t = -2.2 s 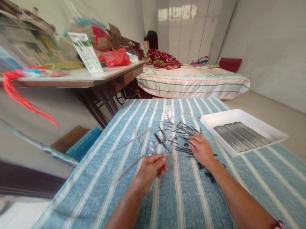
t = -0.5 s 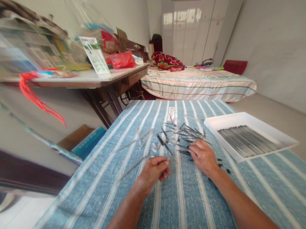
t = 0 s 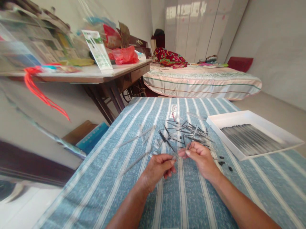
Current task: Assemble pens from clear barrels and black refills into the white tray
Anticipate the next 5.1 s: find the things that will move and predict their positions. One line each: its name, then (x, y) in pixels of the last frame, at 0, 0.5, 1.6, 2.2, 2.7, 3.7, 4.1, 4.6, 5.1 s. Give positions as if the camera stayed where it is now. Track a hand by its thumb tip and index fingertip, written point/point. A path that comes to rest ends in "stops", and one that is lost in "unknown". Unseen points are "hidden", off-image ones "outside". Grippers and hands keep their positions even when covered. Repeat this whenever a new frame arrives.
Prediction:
clear pen barrel: (168, 162) (172, 165) (170, 164) (172, 168) (174, 167) (176, 167) (177, 168) (177, 166) (181, 165)
small black pen end plug: hidden hidden hidden hidden (189, 151) (189, 153) (186, 158) (185, 155) hidden
left hand: (177, 161)/(177, 166) (179, 165)/(182, 167) (177, 165)/(177, 165) (180, 165)/(182, 164) (181, 163)/(183, 163) (183, 166)/(184, 167) (184, 166)/(186, 167) (186, 164)/(185, 165) (188, 158)/(187, 165)
right hand: (186, 151)/(187, 152) (185, 154)/(183, 154) (196, 144)/(193, 143) (195, 146)/(194, 147) (191, 151)/(189, 150) (191, 155)/(189, 152) (188, 159)/(186, 156) (188, 157)/(184, 154) (188, 155)/(184, 151)

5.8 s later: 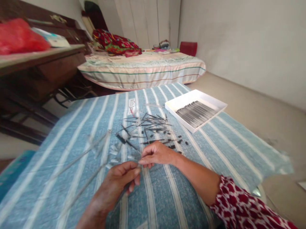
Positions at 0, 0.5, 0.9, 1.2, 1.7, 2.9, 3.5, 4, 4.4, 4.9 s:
clear pen barrel: (133, 173) (134, 174) (136, 174) (137, 173) (138, 173) (143, 168) (145, 165) (141, 164) (148, 149) (145, 150)
left hand: (142, 170)/(140, 176) (140, 175)/(139, 176) (141, 177)/(139, 179) (141, 178)/(139, 179) (142, 180)/(138, 180) (142, 180)/(137, 181) (141, 179)/(138, 183) (128, 166)/(132, 165) (131, 167)/(137, 161) (130, 167)/(133, 164)
right hand: (139, 165)/(143, 165) (136, 169)/(143, 170) (137, 167)/(148, 173) (137, 169)/(147, 172) (137, 171)/(147, 173) (142, 157)/(152, 165) (144, 153)/(154, 161) (145, 154)/(147, 156) (153, 141)/(152, 141) (152, 145)/(152, 142)

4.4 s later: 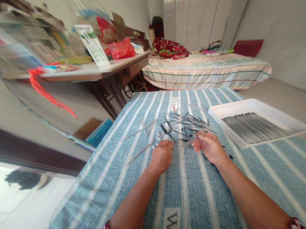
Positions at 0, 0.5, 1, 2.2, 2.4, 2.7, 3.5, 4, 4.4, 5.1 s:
clear pen barrel: (191, 141) (188, 142) (187, 144) (184, 149) (183, 147) (181, 145) (232, 113) (243, 115) hidden hidden
clear pen cap: hidden (171, 147) (174, 149) (177, 151) (176, 150) hidden hidden hidden hidden hidden
left hand: (171, 151)/(176, 148) (171, 151)/(172, 149) (175, 152)/(176, 152) (178, 151)/(178, 155) (178, 150)/(177, 155) (180, 147)/(180, 152) (180, 151)/(182, 151) (181, 152)/(182, 155) (161, 141)/(163, 142) (156, 148)/(159, 144)
right hand: (198, 136)/(196, 136) (196, 139)/(195, 136) (194, 140)/(194, 138) (190, 143)/(189, 143) (189, 142)/(189, 142) (186, 141)/(185, 142) (226, 124)/(233, 127) (243, 124)/(249, 126) (226, 127)/(229, 131) (186, 147)/(187, 152)

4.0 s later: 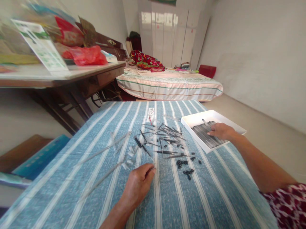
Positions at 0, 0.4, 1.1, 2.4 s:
left hand: (155, 170)/(157, 173) (133, 161)/(136, 161) (128, 169)/(133, 164) (136, 182)/(140, 182)
right hand: (208, 133)/(212, 135) (195, 138)/(198, 141) (161, 163)/(163, 168) (178, 155)/(178, 158)

